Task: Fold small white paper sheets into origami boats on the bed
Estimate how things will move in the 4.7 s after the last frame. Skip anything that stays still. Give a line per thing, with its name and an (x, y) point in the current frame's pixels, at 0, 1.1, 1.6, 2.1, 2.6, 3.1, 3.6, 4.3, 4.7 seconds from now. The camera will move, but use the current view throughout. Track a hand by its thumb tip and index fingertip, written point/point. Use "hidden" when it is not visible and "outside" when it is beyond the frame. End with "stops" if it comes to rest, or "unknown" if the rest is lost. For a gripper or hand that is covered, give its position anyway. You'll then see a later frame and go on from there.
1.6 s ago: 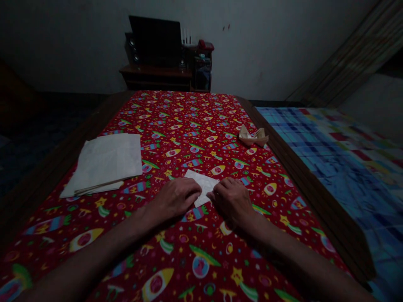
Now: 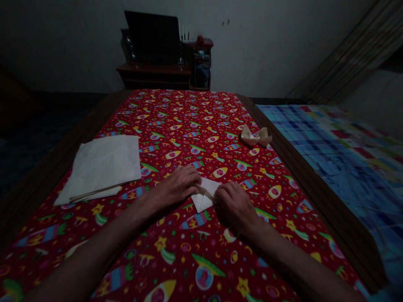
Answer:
small folded white paper: (205, 193) (205, 191) (204, 191) (204, 192) (199, 192) (199, 188) (199, 188) (200, 185) (199, 184)
left hand: (200, 190)/(200, 188) (187, 209)/(199, 192) (193, 185)/(194, 170) (191, 181)/(186, 183) (177, 197)/(183, 196) (184, 192)/(180, 197) (183, 189)/(179, 193) (192, 217)/(209, 197) (204, 221)/(210, 199)
right hand: (218, 196)/(216, 199) (225, 218)/(217, 201) (217, 196)/(223, 191) (222, 191)/(225, 193) (215, 201)/(213, 198) (217, 192)/(218, 197) (216, 188)/(222, 195) (216, 188)/(222, 194) (210, 214)/(199, 196)

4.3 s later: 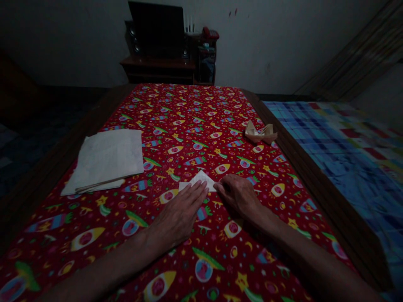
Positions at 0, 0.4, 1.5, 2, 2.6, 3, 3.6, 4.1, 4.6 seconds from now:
small folded white paper: (201, 180) (201, 180) (194, 183) (197, 181) (196, 179) (193, 175) (192, 177) (193, 190) (196, 191)
left hand: (193, 211)/(210, 193) (205, 216)/(211, 194) (174, 193)/(179, 188) (190, 186)/(195, 180) (190, 186)/(193, 178) (194, 183)/(187, 163) (192, 188)/(199, 175) (192, 187)/(197, 175) (183, 191)/(195, 182)
right hand: (218, 184)/(224, 190) (211, 210)/(200, 192) (205, 192)/(205, 191) (207, 191)/(205, 191) (208, 187)/(205, 188) (205, 183)/(202, 183) (202, 183)/(202, 181) (202, 189)/(200, 181) (208, 188)/(205, 186)

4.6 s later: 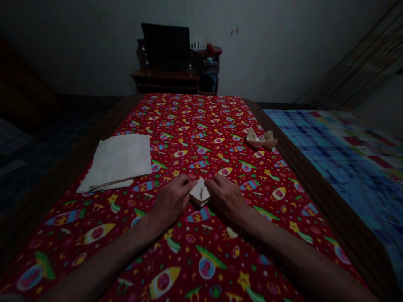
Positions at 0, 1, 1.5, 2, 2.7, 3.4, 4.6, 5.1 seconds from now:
left hand: (188, 192)/(199, 183) (187, 193)/(198, 183) (185, 196)/(192, 189) (188, 198)/(195, 189) (189, 191)/(188, 193) (187, 187)/(182, 191) (192, 188)/(190, 184) (189, 195)/(186, 198)
right hand: (211, 189)/(208, 188) (209, 191)/(200, 182) (208, 204)/(199, 196) (204, 203)/(200, 201) (208, 195)/(208, 198) (208, 190)/(212, 195) (208, 190)/(212, 195) (209, 195)/(210, 199)

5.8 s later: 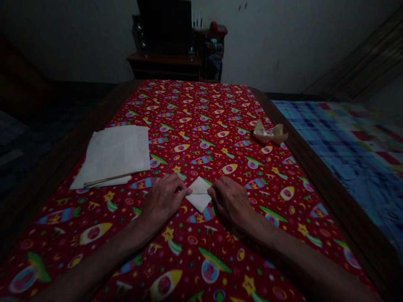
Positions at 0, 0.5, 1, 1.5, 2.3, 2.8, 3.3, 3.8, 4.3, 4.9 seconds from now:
small folded white paper: (200, 194) (199, 194) (202, 196) (202, 195) (198, 193) (197, 192) (201, 185) (199, 187) (197, 186) (195, 182)
left hand: (189, 189)/(183, 193) (187, 188)/(182, 191) (188, 201)/(206, 190) (175, 207)/(201, 191) (187, 190)/(187, 188) (194, 185)/(188, 197) (198, 179)/(195, 164) (195, 191)/(195, 190) (196, 207)/(198, 200) (197, 200)/(197, 195)
right hand: (211, 191)/(215, 195) (211, 190)/(215, 194) (211, 189)/(214, 192) (231, 214)/(210, 195) (208, 190)/(211, 191) (200, 198)/(199, 196) (207, 175)/(209, 186) (209, 183)/(209, 183) (208, 192)/(204, 190) (206, 198)/(200, 191)

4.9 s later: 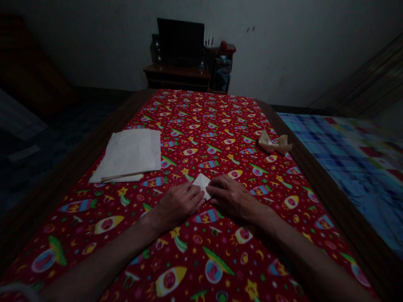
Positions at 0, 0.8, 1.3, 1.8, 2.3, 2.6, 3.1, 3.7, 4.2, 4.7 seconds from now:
left hand: (204, 201)/(203, 196) (193, 186)/(190, 191) (191, 186)/(189, 189) (192, 198)/(208, 183) (199, 200)/(206, 183) (196, 200)/(204, 185) (185, 197)/(192, 185) (195, 185)/(198, 174) (200, 181)/(205, 168) (195, 181)/(203, 170)
right hand: (212, 200)/(207, 193) (213, 182)/(214, 189) (211, 182)/(215, 187) (210, 182)/(215, 185) (212, 182)/(214, 182) (212, 207)/(206, 187) (213, 198)/(210, 187) (208, 186)/(207, 185) (208, 182)/(208, 182) (210, 181)/(208, 178)

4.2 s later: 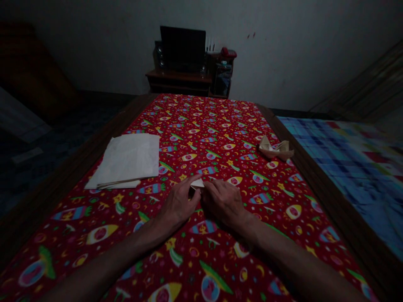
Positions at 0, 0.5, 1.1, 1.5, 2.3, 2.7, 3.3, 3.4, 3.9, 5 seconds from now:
small folded white paper: (197, 185) (201, 187) (200, 191) (201, 191) (205, 196) (205, 194) (204, 192) (206, 194) (204, 194) (206, 199)
left hand: (198, 188)/(203, 175) (193, 188)/(201, 177) (196, 191)/(199, 188) (194, 193)/(202, 186) (204, 217)/(209, 193) (201, 224)/(211, 203) (203, 216)/(210, 200) (202, 211)/(209, 195) (198, 210)/(208, 200) (204, 187)/(205, 189)
right hand: (207, 189)/(206, 189) (208, 188)/(206, 185) (204, 191)/(205, 189) (208, 192)/(207, 191) (217, 200)/(208, 192) (220, 205)/(204, 193) (218, 201)/(205, 191) (217, 202)/(206, 192) (213, 197)/(211, 194) (211, 189)/(213, 193)

